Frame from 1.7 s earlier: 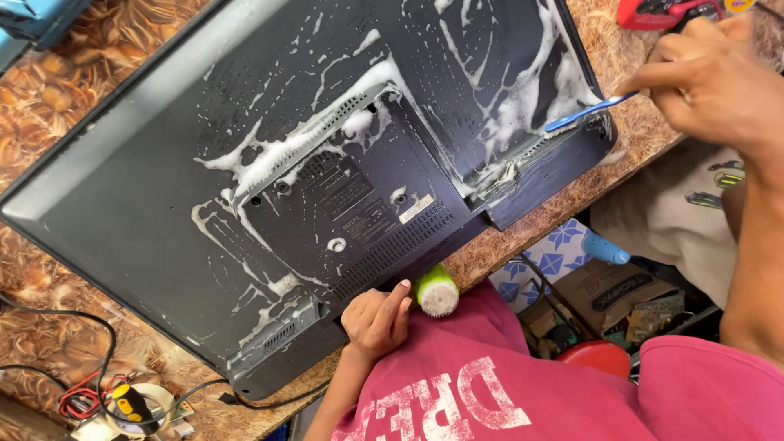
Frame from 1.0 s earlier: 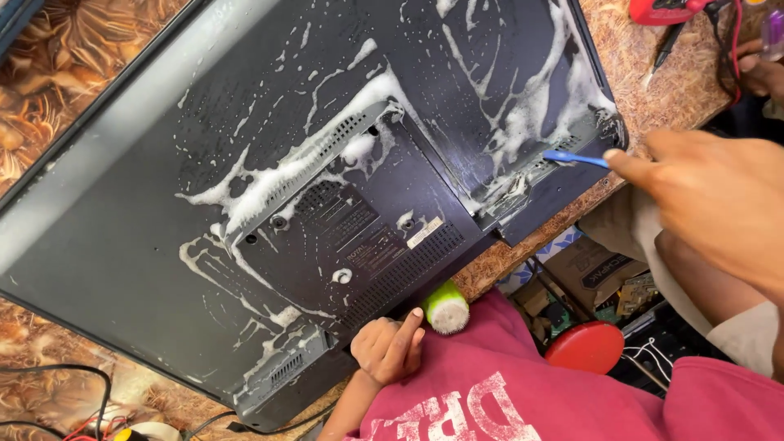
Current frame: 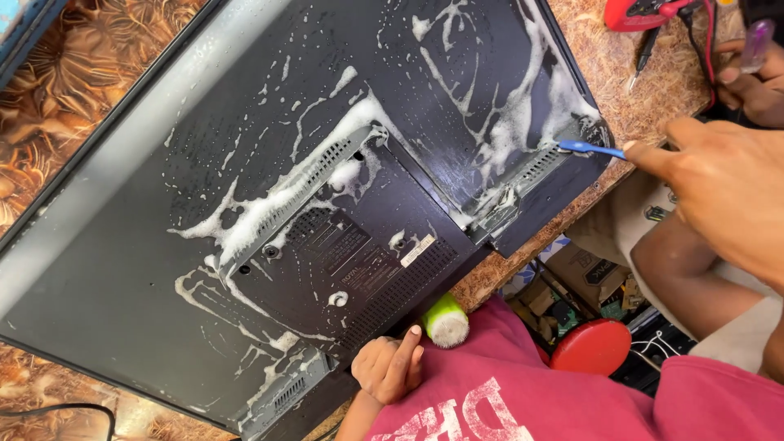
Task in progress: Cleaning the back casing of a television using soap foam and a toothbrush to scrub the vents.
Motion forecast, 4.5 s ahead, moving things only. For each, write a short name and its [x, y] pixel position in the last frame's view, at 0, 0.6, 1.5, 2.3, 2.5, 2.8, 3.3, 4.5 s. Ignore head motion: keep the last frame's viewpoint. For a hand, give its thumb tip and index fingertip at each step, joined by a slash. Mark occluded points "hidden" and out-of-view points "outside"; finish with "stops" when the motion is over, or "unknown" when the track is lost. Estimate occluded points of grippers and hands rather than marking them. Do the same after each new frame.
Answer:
blue and white toothbrush: [612, 152] [594, 152] [570, 178] [570, 165] [602, 147] [590, 150] [576, 184] [574, 178]
right hand: [688, 183]/[630, 149] [668, 180]/[620, 148] [649, 211]/[589, 173] [650, 199]/[592, 159] [668, 188]/[610, 152] [660, 190]/[607, 153] [666, 235]/[602, 173] [646, 210]/[588, 174]

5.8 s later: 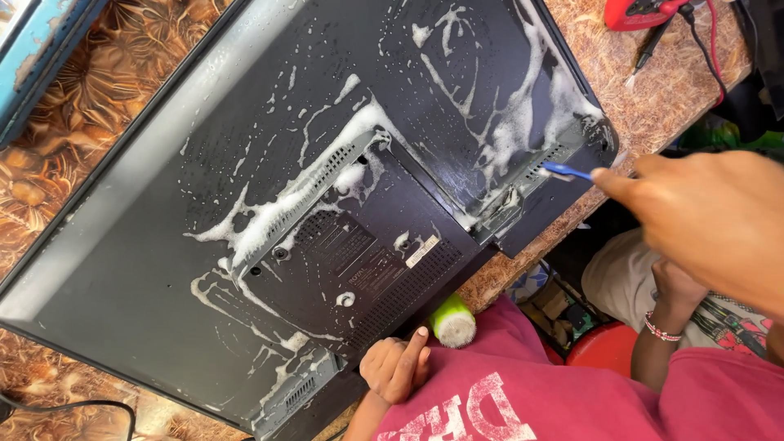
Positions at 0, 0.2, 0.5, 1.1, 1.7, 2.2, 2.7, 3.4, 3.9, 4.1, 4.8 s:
blue and white toothbrush: [588, 176] [566, 169] [568, 168] [587, 168] [599, 160] [582, 155] [587, 164] [583, 173] [572, 166] [569, 171] [563, 178]
right hand: [667, 206]/[600, 170] [636, 198]/[594, 173] [636, 201]/[596, 170] [664, 202]/[609, 164] [669, 191]/[623, 162] [639, 186]/[617, 168] [651, 185]/[608, 167] [651, 200]/[607, 177] [638, 194]/[598, 175] [641, 195]/[593, 173] [627, 200]/[592, 183]

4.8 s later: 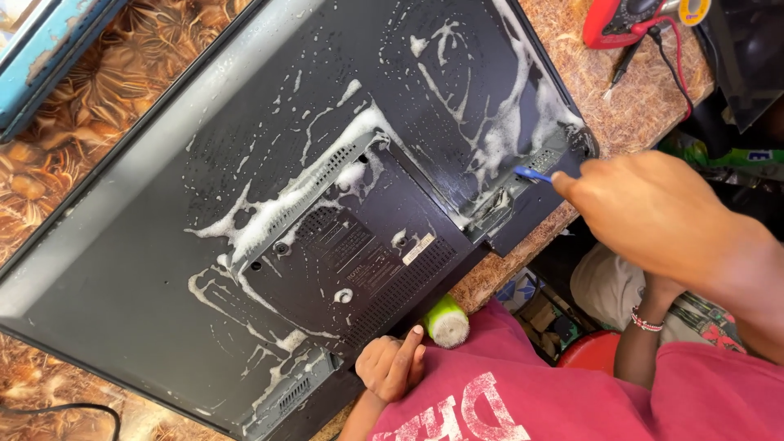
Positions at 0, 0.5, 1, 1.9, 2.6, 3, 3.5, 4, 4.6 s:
blue and white toothbrush: [549, 180] [545, 176] [541, 181] [553, 167] [609, 152] [435, 285] [347, 384] [348, 399] [344, 389]
left hand: [421, 346]/[419, 329] [423, 346]/[420, 329] [423, 346]/[420, 328] [423, 347]/[420, 330] [421, 350]/[419, 327] [402, 380]/[400, 362] outside outside outside
right hand: [607, 199]/[575, 185] [612, 197]/[563, 174] [612, 200]/[563, 183] [625, 191]/[570, 164] [648, 193]/[621, 158] [466, 302]/[475, 293] [367, 406]/[370, 375] [362, 413]/[364, 395] [365, 399]/[369, 387]

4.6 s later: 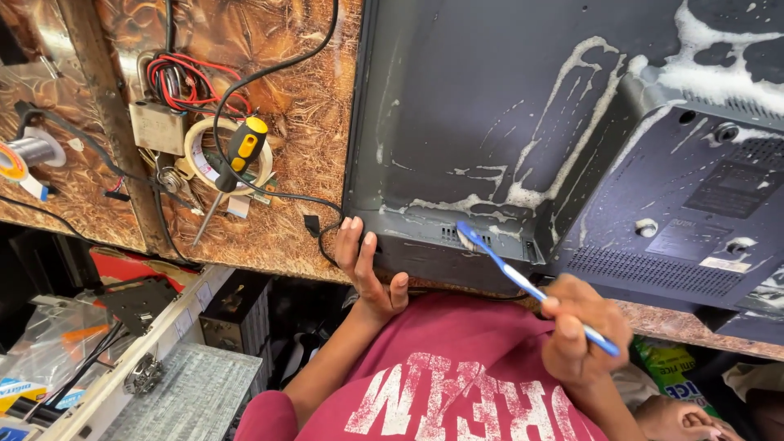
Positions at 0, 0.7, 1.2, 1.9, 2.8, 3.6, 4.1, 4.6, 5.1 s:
blue and white toothbrush: [530, 287] [533, 299] [524, 273] [533, 269] [597, 271] [553, 259] [535, 250] [649, 304] [714, 334]
right hand: [573, 322]/[558, 310] [573, 328]/[561, 317] [577, 292]/[555, 295] [590, 288]/[572, 291] [656, 283]/[625, 286] [616, 268]/[586, 268] [591, 259]/[565, 262] [720, 322]/[692, 327] outside/[752, 364]

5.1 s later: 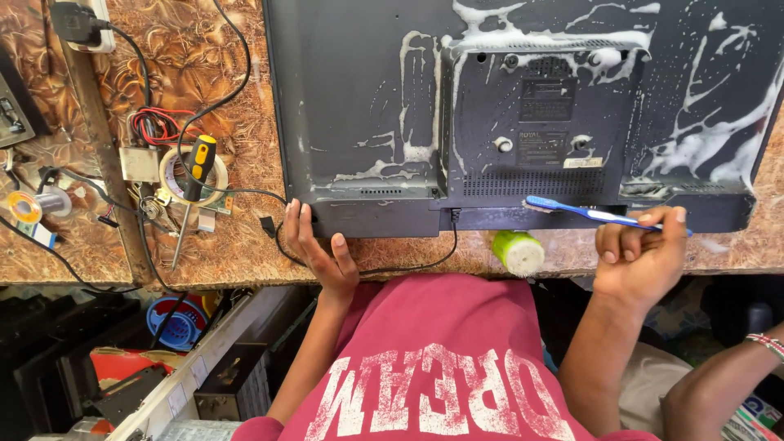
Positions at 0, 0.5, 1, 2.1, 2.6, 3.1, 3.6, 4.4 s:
blue and white toothbrush: [606, 217] [505, 198] [458, 164] [467, 161] [392, 112] [429, 167] [454, 184] [469, 191]
right hand: [678, 211]/[643, 228] [546, 192]/[525, 205] [465, 144]/[473, 162] [484, 146]/[501, 155] [389, 78]/[403, 84] [421, 183]/[423, 183] [456, 206]/[454, 189] [472, 205]/[470, 199]

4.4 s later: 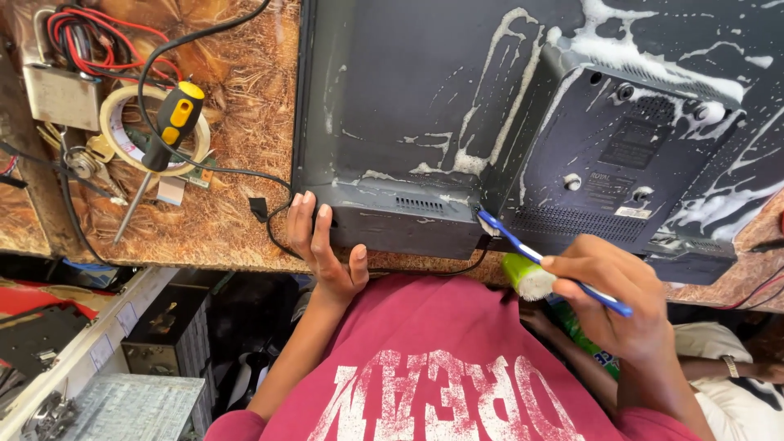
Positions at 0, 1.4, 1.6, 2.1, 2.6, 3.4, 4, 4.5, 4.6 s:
blue and white toothbrush: [548, 261] [726, 233] [718, 240] [698, 246] [560, 267] [535, 269] [530, 264] [533, 262] [547, 267]
right hand: [554, 285]/[542, 265] [749, 253]/[749, 255] [743, 257]/[743, 254] [756, 268]/[732, 264] [580, 300]/[583, 282] [542, 303]/[540, 281] [550, 307]/[546, 292] [561, 302]/[555, 293] [568, 298]/[562, 297]

